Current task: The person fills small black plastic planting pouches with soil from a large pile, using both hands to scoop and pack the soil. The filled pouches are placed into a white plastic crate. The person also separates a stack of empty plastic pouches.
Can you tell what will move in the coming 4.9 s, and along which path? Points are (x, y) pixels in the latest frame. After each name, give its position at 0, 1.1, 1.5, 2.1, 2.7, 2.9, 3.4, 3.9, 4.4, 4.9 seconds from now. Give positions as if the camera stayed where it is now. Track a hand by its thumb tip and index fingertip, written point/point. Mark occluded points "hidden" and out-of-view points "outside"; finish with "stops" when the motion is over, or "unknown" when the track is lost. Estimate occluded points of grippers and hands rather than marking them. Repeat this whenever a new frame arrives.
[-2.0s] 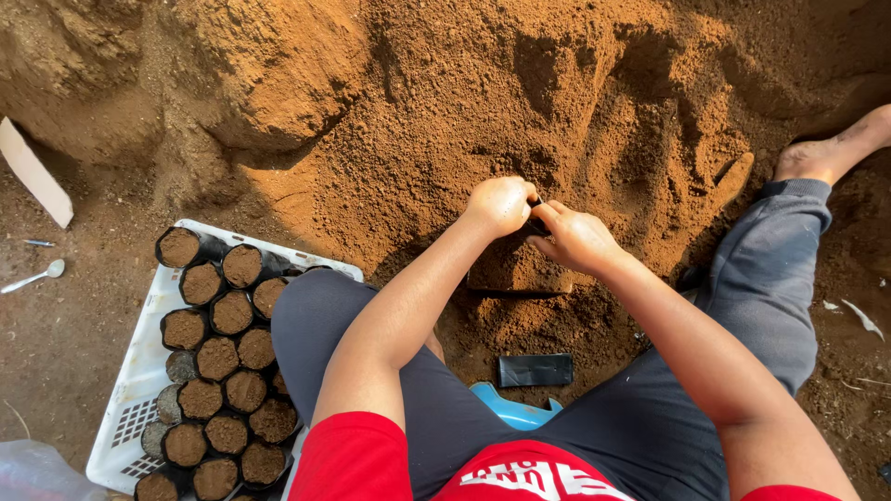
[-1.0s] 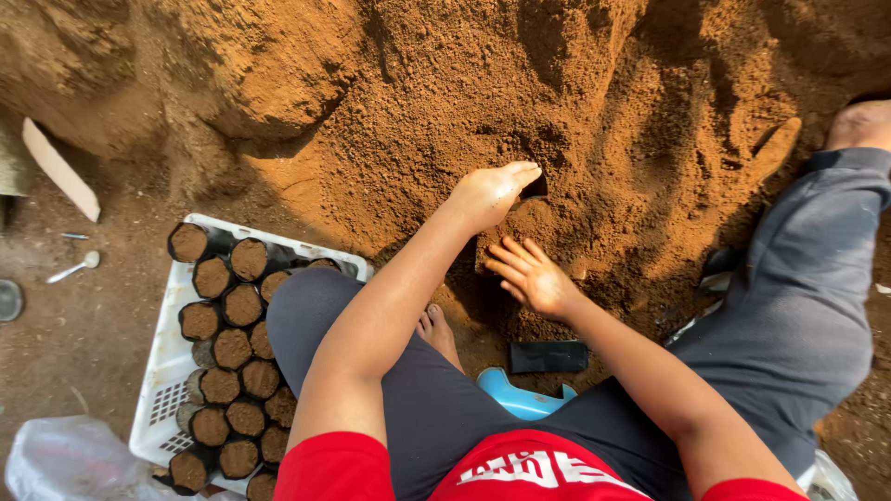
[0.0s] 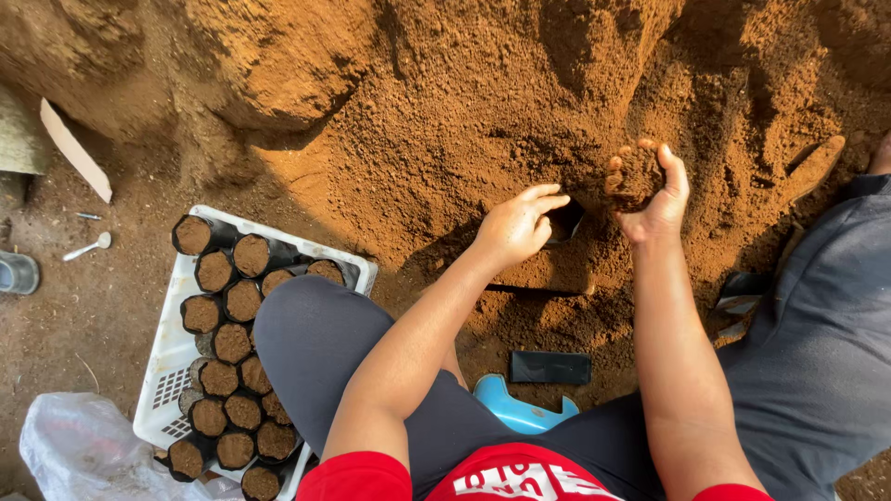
black planting pouch with soil: (561, 220) (570, 205) (574, 215) (585, 220) (603, 215) (597, 211) (570, 244) (574, 249) (573, 239) (570, 237)
left hand: (536, 223)/(559, 204) (512, 180)/(519, 171) (512, 193)/(552, 190) (516, 190)/(596, 209) (496, 190)/(561, 161) (497, 189)/(565, 173) (498, 149)/(503, 140) (612, 126)/(591, 129) (555, 245)/(561, 240) (551, 237)/(566, 228)
right hand: (660, 147)/(643, 148) (531, 233)/(554, 220) (560, 223)/(568, 220) (572, 249)/(616, 258) (581, 227)/(585, 220) (578, 219)/(592, 223) (570, 225)/(583, 224) (624, 124)/(640, 129) (693, 151)/(662, 148) (666, 151)/(627, 145)

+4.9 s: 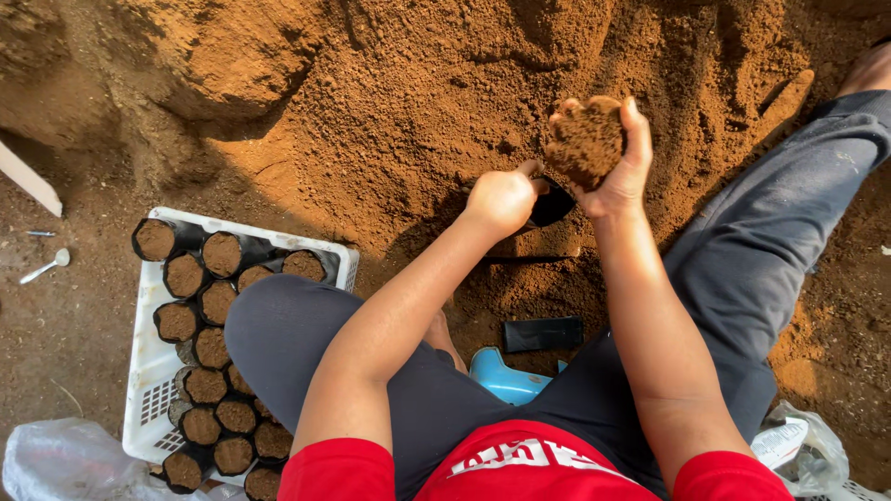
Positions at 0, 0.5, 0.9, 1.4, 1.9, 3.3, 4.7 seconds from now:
black planting pouch with soil: (548, 202) (553, 200) (549, 195) (537, 194) (541, 188) (532, 188) (541, 202)
left hand: (529, 202)/(543, 192) (524, 199)/(515, 201) (515, 172)/(529, 149) (546, 215)/(537, 248) (541, 213)/(549, 227) (524, 179)/(520, 178) (523, 202)/(514, 212)
right hand: (635, 102)/(596, 100) (597, 122)/(579, 138) (610, 137)/(582, 156) (570, 230)/(556, 201) (554, 232)/(564, 226) (552, 226)/(550, 210) (555, 190)/(573, 208)

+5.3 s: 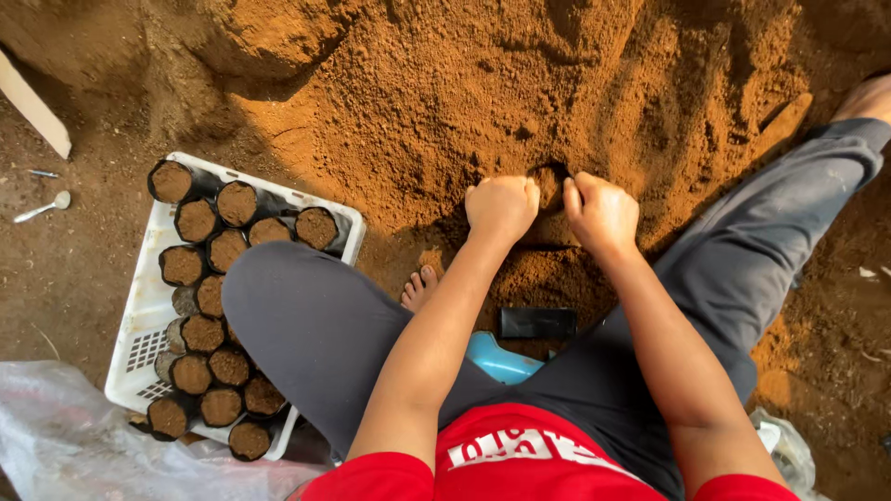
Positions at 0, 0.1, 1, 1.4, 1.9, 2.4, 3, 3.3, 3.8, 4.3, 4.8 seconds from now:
black planting pouch with soil: (550, 189) (554, 198) (562, 205) (570, 199) (558, 200) (561, 203) (563, 202) (559, 205) (559, 184) (188, 210) (105, 251)
left hand: (529, 186)/(520, 206) (529, 177)/(521, 206) (569, 117)/(569, 119) (545, 219)/(541, 214) (505, 190)/(510, 175) (539, 195)/(528, 203) (538, 195)/(533, 199) (539, 193)/(536, 194) (537, 176)/(528, 195) (186, 209)/(188, 221) (111, 265)/(119, 278)
right hand: (564, 184)/(579, 200) (569, 188)/(581, 202) (673, 112)/(641, 110) (649, 122)/(626, 133) (606, 162)/(607, 168) (590, 176)/(602, 173) (592, 188)/(605, 204) (583, 189)/(596, 204) (590, 165)/(593, 168) (234, 153)/(260, 149) (121, 218)/(128, 210)

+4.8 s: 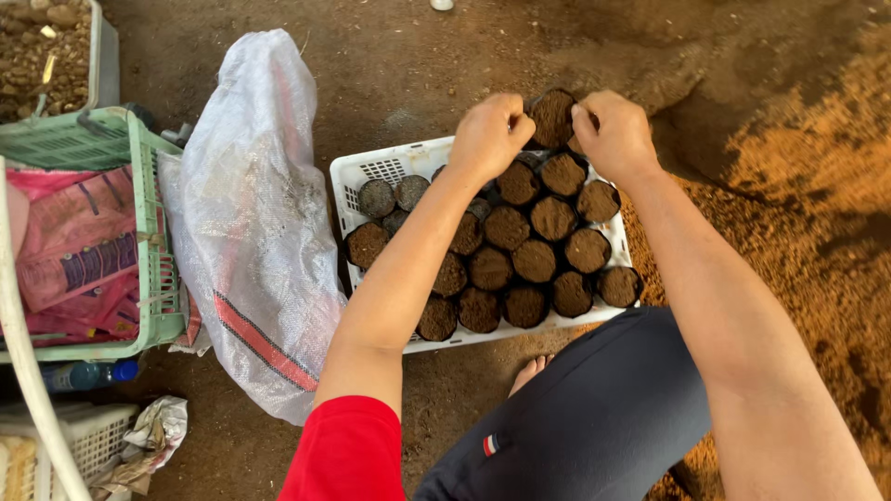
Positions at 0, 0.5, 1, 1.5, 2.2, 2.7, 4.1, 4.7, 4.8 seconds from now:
black planting pouch with soil: (551, 121) (553, 141) (547, 162) (543, 165) (537, 168) (535, 170) (577, 192) (568, 126) (576, 120)
left hand: (524, 121)/(509, 130) (532, 141)/(519, 151) (527, 154)/(524, 150) (514, 167)/(508, 151) (512, 164)/(505, 149) (511, 165)/(516, 158) (551, 167)/(535, 177) (557, 113)/(538, 124) (547, 107)/(535, 112)
right hand: (576, 112)/(579, 111) (575, 131)/(584, 142) (541, 196)/(541, 140) (538, 189)/(534, 153) (527, 191)/(526, 157) (521, 121)/(523, 123) (612, 221)/(623, 211) (545, 153)/(560, 92) (553, 164)/(564, 100)

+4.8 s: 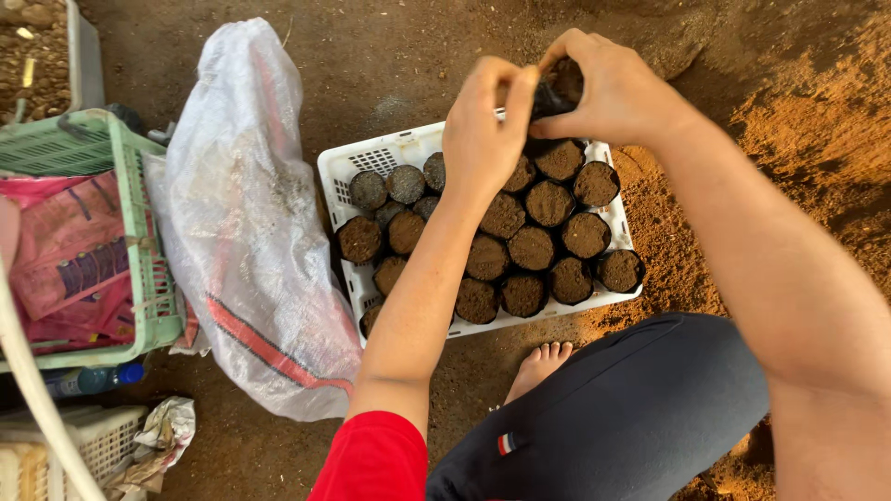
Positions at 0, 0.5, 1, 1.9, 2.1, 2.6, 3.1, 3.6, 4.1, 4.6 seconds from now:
black planting pouch with soil: (557, 88) (549, 121) (546, 118) (617, 119) (567, 126) (543, 133) (534, 145) (530, 153) (533, 169) hidden
left hand: (525, 75)/(514, 82) (502, 119)/(551, 119) (495, 118)/(530, 104) (532, 160)/(512, 174) (519, 161)/(505, 174) (512, 163)/(513, 176) (509, 143)/(501, 117) (510, 151)/(503, 131) (510, 152)/(509, 136) (492, 113)/(502, 107)
right hand: (537, 138)/(546, 66) (556, 126)/(572, 90) (526, 150)/(549, 51) (611, 139)/(630, 82) (565, 142)/(577, 85) (538, 149)/(533, 103) (529, 169)/(529, 128) (519, 176)/(532, 130) (514, 191)/(529, 139) (508, 165)/(523, 174)

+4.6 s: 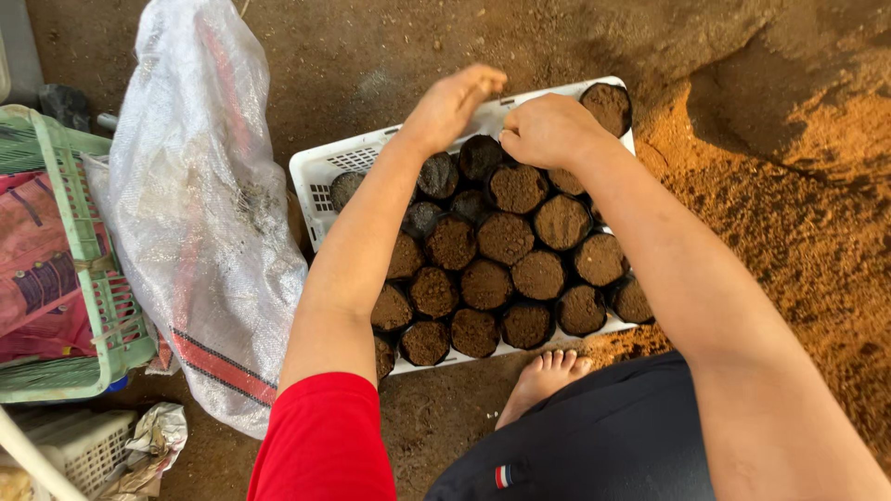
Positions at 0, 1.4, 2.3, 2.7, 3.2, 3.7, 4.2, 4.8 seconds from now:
stack of flat black plastic pouches: hidden outside (793, 498) outside outside outside outside outside
left hand: (487, 83)/(500, 77) outside (802, 435)/(780, 423) outside outside outside outside outside
right hand: (504, 140)/(520, 150) outside (740, 460)/(750, 457) outside outside outside outside outside

